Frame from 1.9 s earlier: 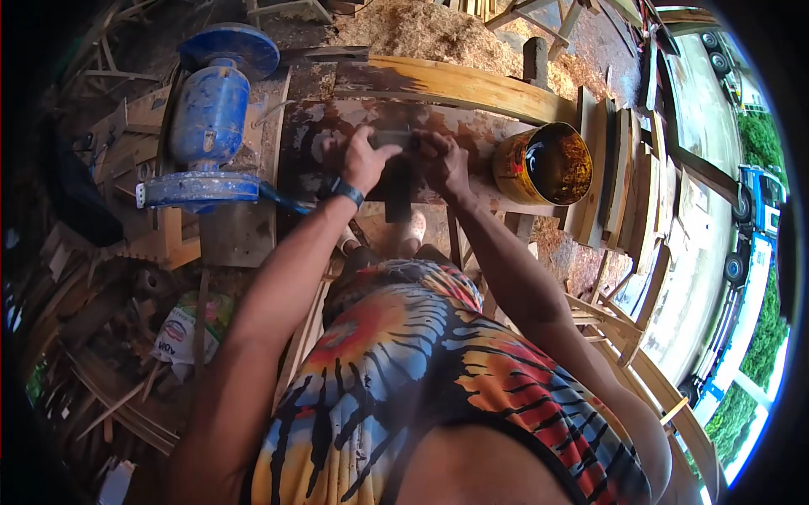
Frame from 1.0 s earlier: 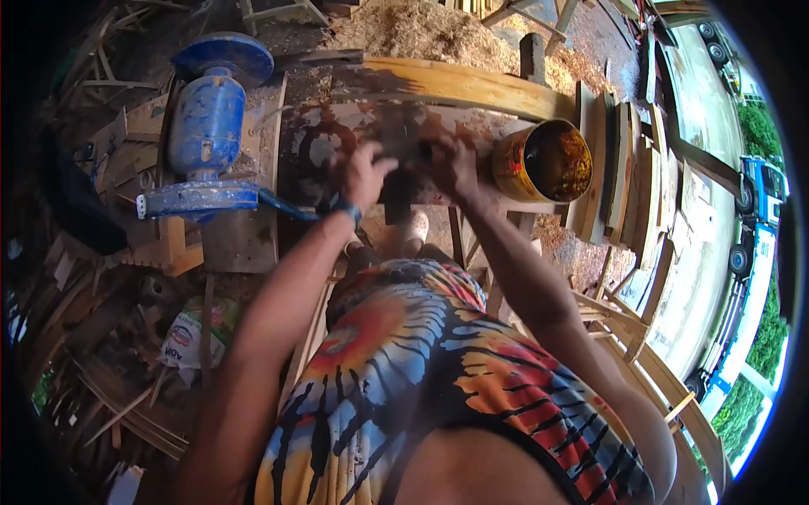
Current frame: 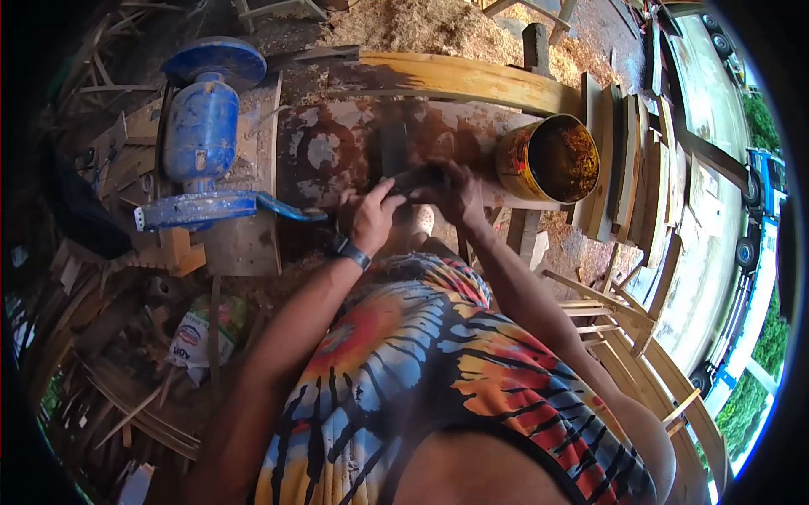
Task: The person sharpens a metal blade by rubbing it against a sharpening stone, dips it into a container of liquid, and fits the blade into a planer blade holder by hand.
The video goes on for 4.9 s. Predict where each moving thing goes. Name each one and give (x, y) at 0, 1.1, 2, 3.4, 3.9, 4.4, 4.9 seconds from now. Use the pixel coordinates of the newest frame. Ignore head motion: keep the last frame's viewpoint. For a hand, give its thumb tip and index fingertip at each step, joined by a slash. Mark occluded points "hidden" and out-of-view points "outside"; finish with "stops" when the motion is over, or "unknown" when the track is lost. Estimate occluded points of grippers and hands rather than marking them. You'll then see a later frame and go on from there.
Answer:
flat metal planer blade: (415, 179) (420, 136) (408, 151) (391, 178) (388, 182) (380, 174) (373, 151)
left hand: (400, 190)/(389, 173) (405, 152)/(396, 136) (390, 163)/(383, 147) (389, 188)/(367, 174) (390, 187)/(364, 175) (379, 178)/(351, 166) (367, 157)/(341, 150)
right hand: (414, 193)/(429, 155) (420, 156)/(431, 126) (419, 159)/(428, 131) (402, 189)/(411, 164) (398, 195)/(407, 168) (388, 188)/(397, 163) (380, 165)/(388, 139)

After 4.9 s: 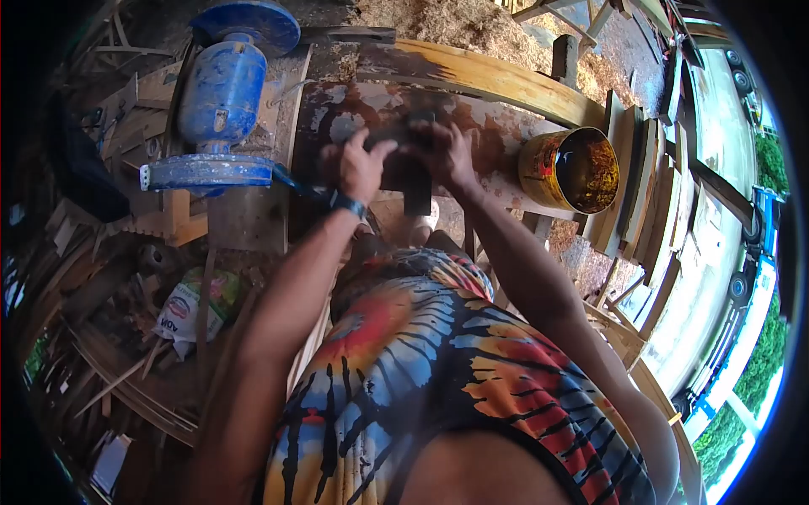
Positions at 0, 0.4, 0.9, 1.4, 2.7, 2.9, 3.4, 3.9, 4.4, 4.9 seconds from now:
flat metal planer blade: (399, 136) (402, 147) (405, 129) (412, 123) (425, 125) (428, 174) (433, 171) (444, 152) (446, 124) (446, 120)
left hand: (394, 141)/(367, 131) (399, 157)/(372, 142) (406, 133)/(387, 119) (413, 130)/(393, 111) (424, 129)/(401, 110) (422, 183)/(405, 169) (422, 185)/(406, 168) (422, 164)/(414, 147) (429, 136)/(418, 122) (430, 128)/(420, 114)
right hand: (406, 151)/(417, 127) (409, 158)/(422, 133) (418, 149)/(429, 130) (423, 147)/(436, 129) (431, 147)/(449, 125) (430, 192)/(449, 166) (433, 188)/(451, 158) (437, 169)/(455, 138) (440, 144)/(458, 117) (442, 139)/(459, 113)

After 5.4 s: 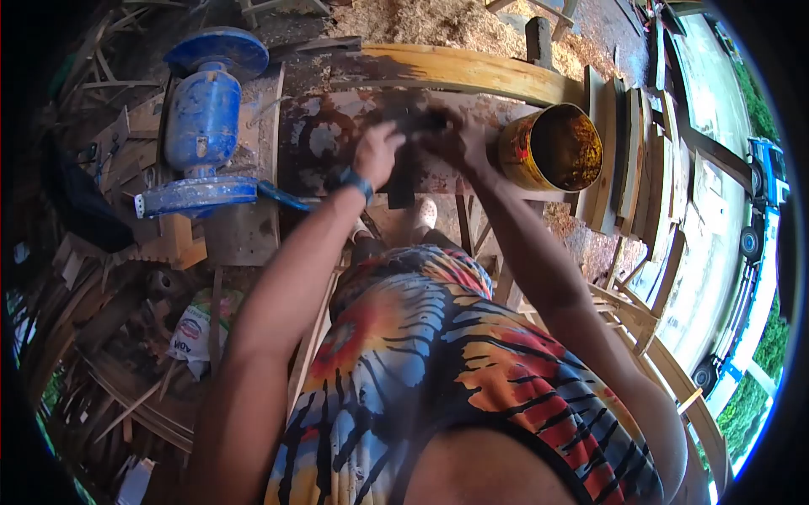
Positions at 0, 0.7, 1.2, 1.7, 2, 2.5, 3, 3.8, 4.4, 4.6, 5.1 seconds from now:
flat metal planer blade: (418, 124) (420, 129) (417, 120) (409, 119) (402, 155) (390, 132) (377, 119) (372, 120) (373, 124) (385, 164) (399, 148)
left hand: (403, 137)/(391, 124) (399, 140)/(394, 126) (397, 128)/(393, 114) (391, 132)/(387, 118) (380, 163)/(378, 147) (383, 144)/(369, 127) (377, 125)/(360, 109) (377, 134)/(352, 108) (372, 132)/(348, 108) (388, 171)/(361, 146) (391, 155)/(369, 141)
right hand: (417, 142)/(431, 112) (414, 143)/(434, 120) (412, 137)/(433, 111) (420, 132)/(435, 114) (415, 171)/(424, 148) (400, 151)/(411, 127) (386, 138)/(400, 118) (381, 144)/(394, 129) (376, 146)/(393, 124) (390, 180)/(404, 156) (402, 160)/(409, 138)

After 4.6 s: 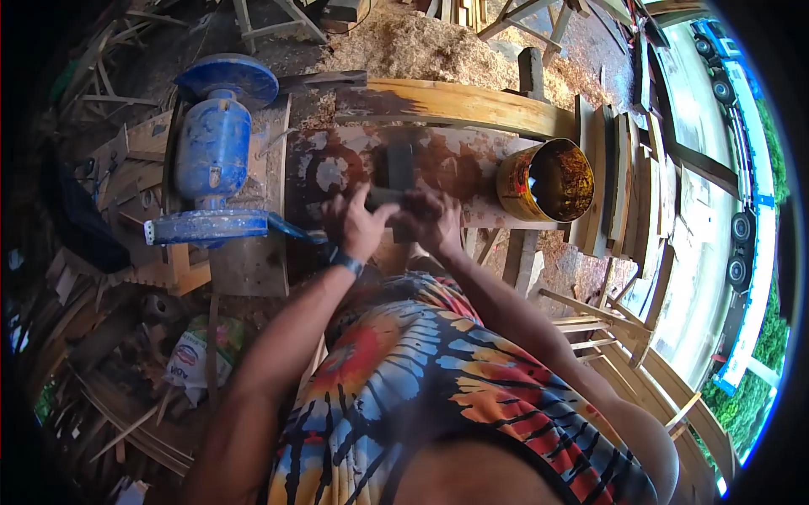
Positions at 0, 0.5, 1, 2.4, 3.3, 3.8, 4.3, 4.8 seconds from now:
flat metal planer blade: (392, 199) (404, 184) (405, 163) (425, 185) (431, 152) (427, 198) (432, 217) (443, 214)
left hand: (395, 206)/(369, 182) (397, 191)/(376, 177) (395, 178)/(385, 161) (404, 203)/(403, 190) (408, 162)/(410, 145) (395, 180)/(398, 183) (402, 200)/(408, 198) (418, 207)/(412, 204)
right hand: (396, 216)/(409, 192) (407, 196)/(414, 174) (418, 181)/(424, 158) (420, 200)/(429, 171) (430, 170)/(436, 147) (450, 215)/(453, 196) (454, 232)/(481, 196) (454, 219)/(458, 209)

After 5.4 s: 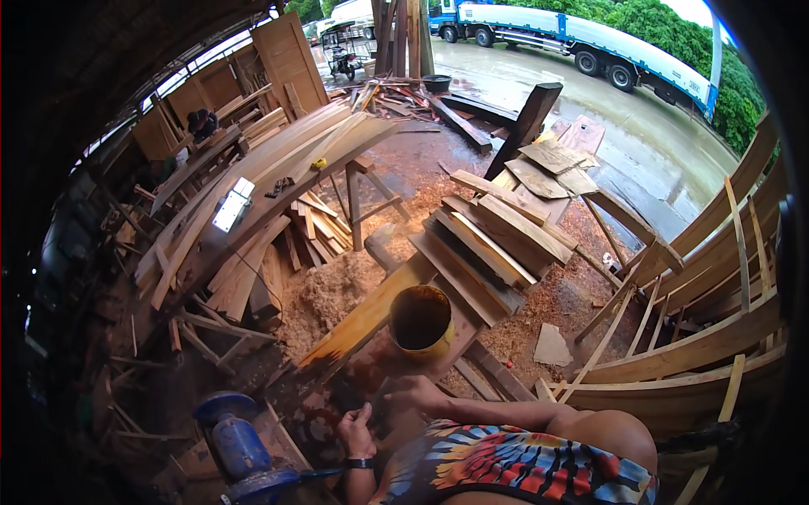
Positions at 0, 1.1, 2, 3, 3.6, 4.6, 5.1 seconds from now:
flat metal planer blade: (379, 396) (394, 394) (401, 397) (399, 402) (396, 404) (394, 409) (393, 410)
left hand: (365, 405)/(363, 411) (375, 399)/(379, 409) stops
right hand: (387, 396)/(388, 389) (402, 390)/(404, 379) (401, 397)/(403, 391) (399, 401)/(400, 394) (399, 402)/(396, 391) (399, 408)/(394, 398) (396, 409)/(393, 398)

